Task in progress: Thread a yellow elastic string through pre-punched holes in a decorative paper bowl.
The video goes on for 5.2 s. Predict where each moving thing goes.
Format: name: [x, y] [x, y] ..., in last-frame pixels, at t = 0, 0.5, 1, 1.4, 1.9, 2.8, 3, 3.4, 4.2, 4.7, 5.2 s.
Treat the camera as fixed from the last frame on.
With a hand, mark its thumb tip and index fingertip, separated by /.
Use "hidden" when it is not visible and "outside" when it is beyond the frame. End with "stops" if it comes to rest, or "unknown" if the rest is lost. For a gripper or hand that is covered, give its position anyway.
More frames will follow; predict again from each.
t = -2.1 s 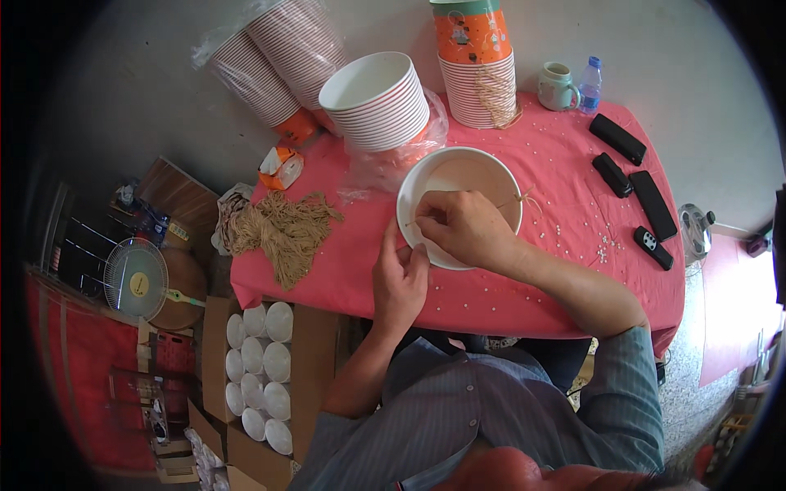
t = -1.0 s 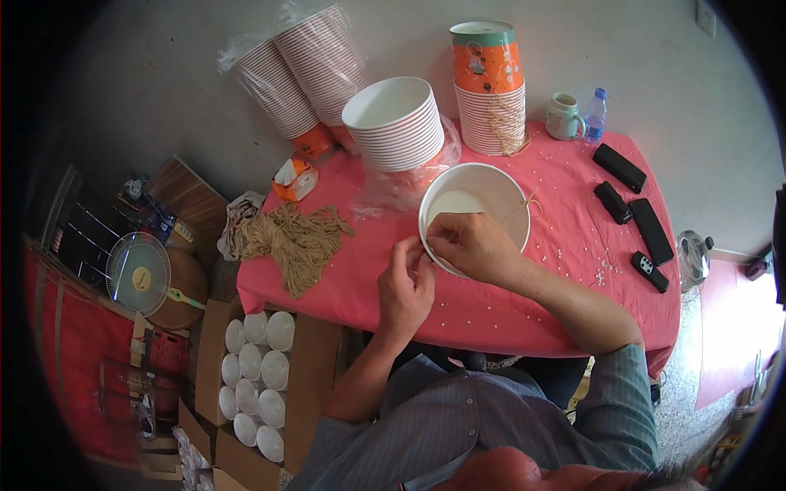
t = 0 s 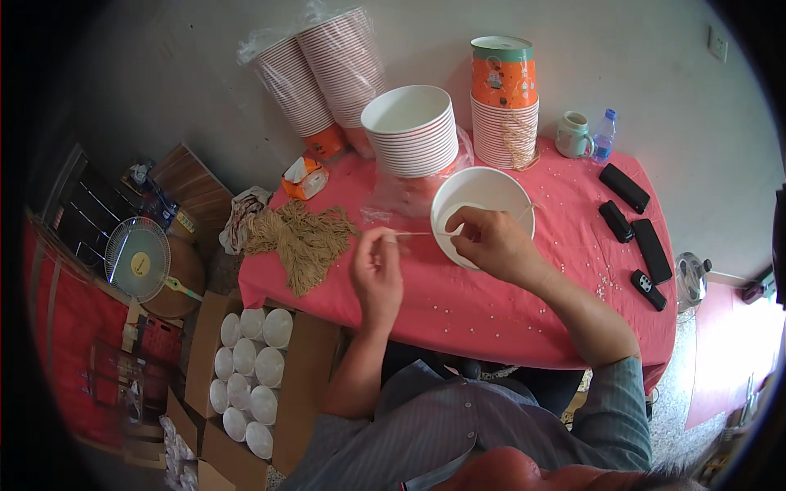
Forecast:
orange decorative paper bowl: [483, 217] [454, 252] [467, 250] [472, 254] [472, 256] [468, 247] [469, 246] [465, 244] [465, 242] [465, 243] [463, 236]
yellow elastic string: [432, 233] [437, 254] [453, 230] [442, 237] [448, 224] [451, 235] [448, 268] [435, 218] [456, 227] [451, 235] [471, 216]
left hand: [391, 234]/[395, 232] [416, 213]/[417, 208] [445, 223]/[452, 217] [434, 237]/[436, 235] [434, 228]/[435, 235] [436, 229]/[436, 233] [433, 224]/[433, 229] [423, 219]/[426, 223] [449, 234]/[452, 242] [436, 228]/[439, 238] [436, 234]/[443, 239]
right hand: [459, 240]/[455, 230] [468, 237]/[460, 225] [450, 238]/[443, 241] [453, 226]/[446, 230] [481, 229]/[455, 215] [479, 259]/[474, 260] [482, 273]/[488, 278] [475, 249]/[457, 238] [465, 237]/[454, 217] [470, 215]/[470, 219] [465, 256]/[459, 251]

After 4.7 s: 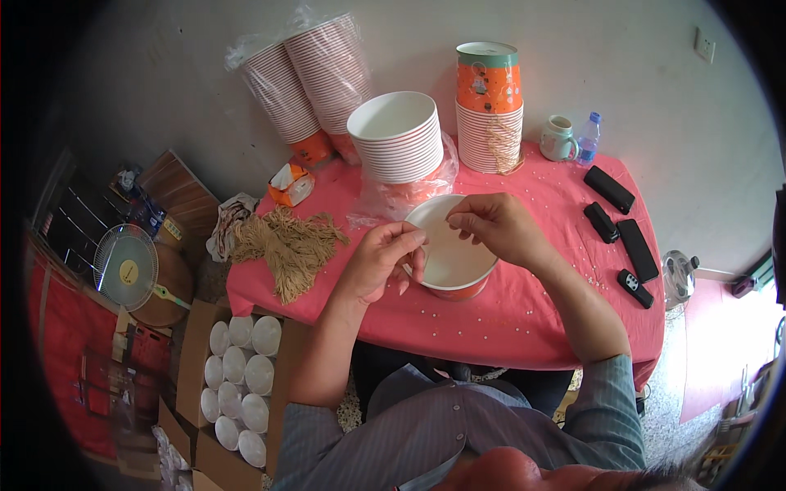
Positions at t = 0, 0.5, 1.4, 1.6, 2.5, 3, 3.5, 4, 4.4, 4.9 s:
yellow elastic string: [436, 239] [456, 221] [439, 226] [440, 242] [431, 243] [435, 243] [431, 242] [430, 239] [432, 240] [437, 245]
left hand: [421, 233]/[425, 242] [422, 239]/[429, 244] [410, 223]/[415, 227] [420, 226]/[423, 231] [436, 252]/[436, 245] [430, 246]/[434, 249] [418, 239]/[422, 244] [420, 236]/[422, 237] [426, 240]/[427, 242] [435, 250]/[434, 253]
right hand: [455, 220]/[455, 223] [450, 260]/[445, 255] [464, 220]/[467, 216] [457, 253]/[458, 249] [442, 245]/[442, 245] [449, 248]/[441, 242] stops

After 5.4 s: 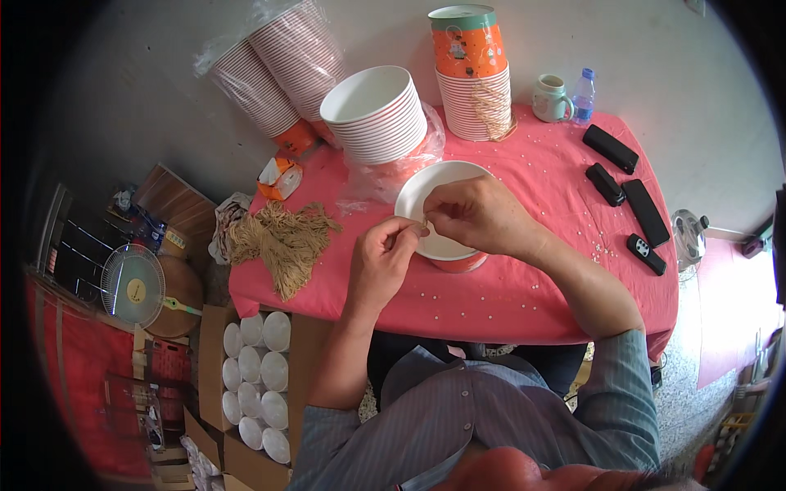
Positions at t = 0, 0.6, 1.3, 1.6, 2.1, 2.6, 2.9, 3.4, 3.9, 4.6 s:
left hand: [416, 229]/[424, 229] [412, 219]/[417, 222] [418, 225]/[416, 225] [420, 226]/[420, 225] [413, 225]/[415, 221] [412, 227]/[417, 222] [413, 230]/[418, 225] [415, 229]/[420, 224] [411, 226]/[418, 224] [411, 222]/[418, 213]
right hand: [440, 220]/[433, 216] [441, 222]/[434, 216] [438, 225]/[433, 221] [438, 224]/[433, 216] [439, 221]/[434, 216] [434, 230]/[430, 221] [442, 220]/[438, 212] [440, 224]/[433, 215] [448, 226]/[442, 222] [447, 232]/[444, 230]

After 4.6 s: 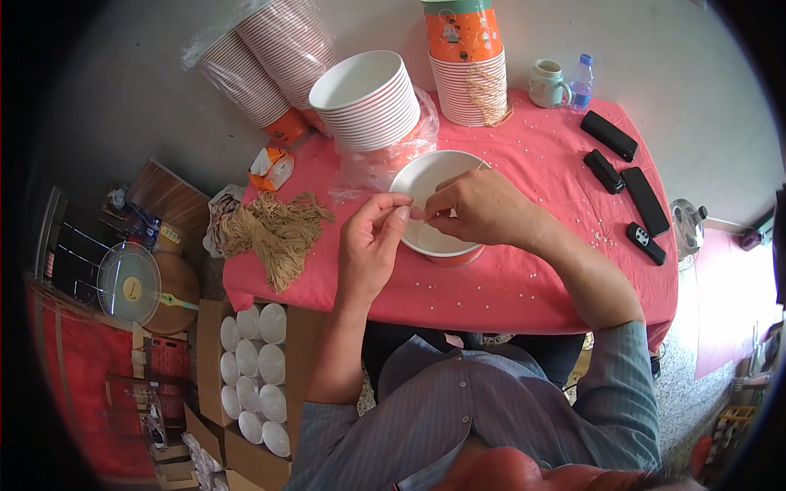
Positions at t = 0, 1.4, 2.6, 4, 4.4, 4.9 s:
yellow elastic string: [419, 217] [419, 217] [441, 178] [414, 224] [414, 227] [423, 230]
left hand: [404, 210]/[411, 200] [382, 220]/[384, 212] [406, 205]/[402, 199] [408, 232]/[410, 220] [408, 234]/[411, 225] [413, 236]/[411, 223]
right hand: [442, 219]/[439, 218] [449, 203]/[440, 198] [487, 154]/[484, 147] [422, 229]/[422, 222] [421, 232]/[420, 220] [441, 220]/[427, 207]

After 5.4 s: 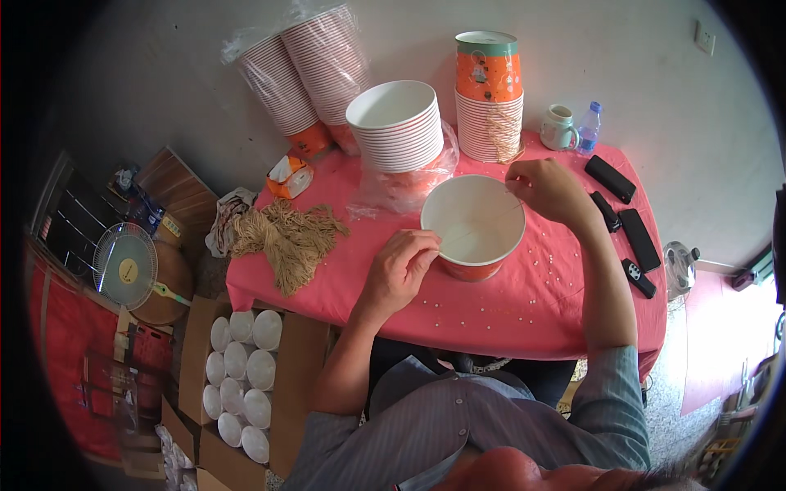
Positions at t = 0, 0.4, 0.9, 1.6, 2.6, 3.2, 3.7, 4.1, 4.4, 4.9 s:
orange decorative paper bowl: [473, 227] [465, 225] [458, 222] [426, 212] [429, 238] [523, 69] [488, 29] [486, 43] [482, 46] [482, 55]
yellow elastic string: [481, 226] [489, 220] [482, 217] [431, 242] [410, 212] hidden hidden hidden hidden hidden
left hand: [437, 252]/[434, 245] [438, 256]/[436, 248] [436, 251]/[436, 242] [417, 241]/[416, 221] [395, 207]/[399, 205] [374, 266]/[372, 257] [381, 275]/[380, 267] stops
right hand: [515, 184]/[515, 182] [508, 185]/[504, 184] [506, 201]/[504, 193] [459, 267]/[448, 256] [461, 280]/[437, 251] [595, 62]/[575, 55] outside/[518, 15] [507, 12]/[510, 29] [508, 20]/[510, 36] [481, 34]/[483, 27]

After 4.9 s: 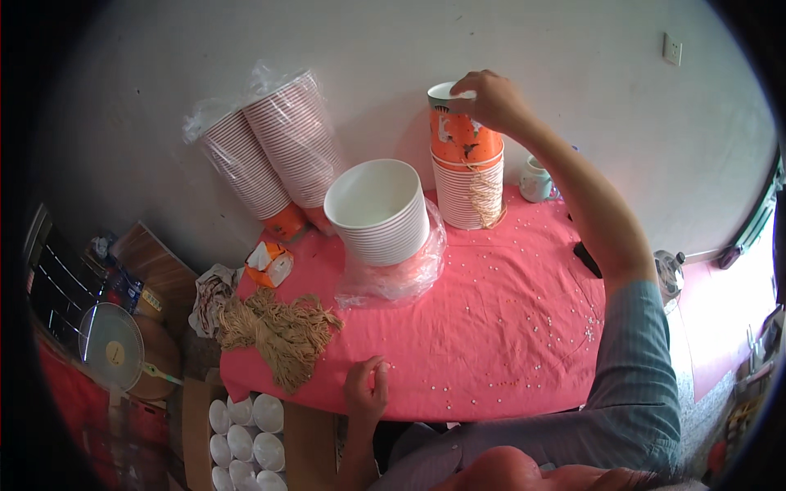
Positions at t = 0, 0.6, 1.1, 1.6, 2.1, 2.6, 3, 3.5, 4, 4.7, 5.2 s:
orange decorative paper bowl: [372, 193] [372, 193] [372, 193] [372, 193] [360, 197] [361, 189] [338, 229] [436, 253] [451, 326] [466, 330] [466, 330]
short stack of paper bowls in open plastic wrap: [383, 227] [383, 227] [383, 227] [383, 227] [383, 227] [375, 236] [368, 293] [363, 227] [383, 224] stops
yellow elastic string: hidden hidden hidden hidden hidden hidden hidden hidden hidden [304, 302] [397, 329]
left hand: [383, 367]/[381, 360] [383, 367]/[381, 359] [384, 365]/[384, 358] [385, 363]/[384, 355] [386, 363]/[385, 355] [390, 363]/[388, 354] [399, 343]/[378, 319] [387, 267]/[351, 251] [309, 309]/[307, 305] [311, 301]/[311, 297] [384, 340]/[378, 337]
right hand: [458, 97]/[458, 88] [464, 106]/[462, 103] [431, 96]/[450, 88] [423, 109]/[440, 103] [386, 216]/[388, 212] [373, 199]/[385, 192] [352, 236]/[356, 222] [486, 294]/[491, 295] [477, 356]/[481, 342] [489, 333]/[492, 321] [443, 369]/[437, 369]

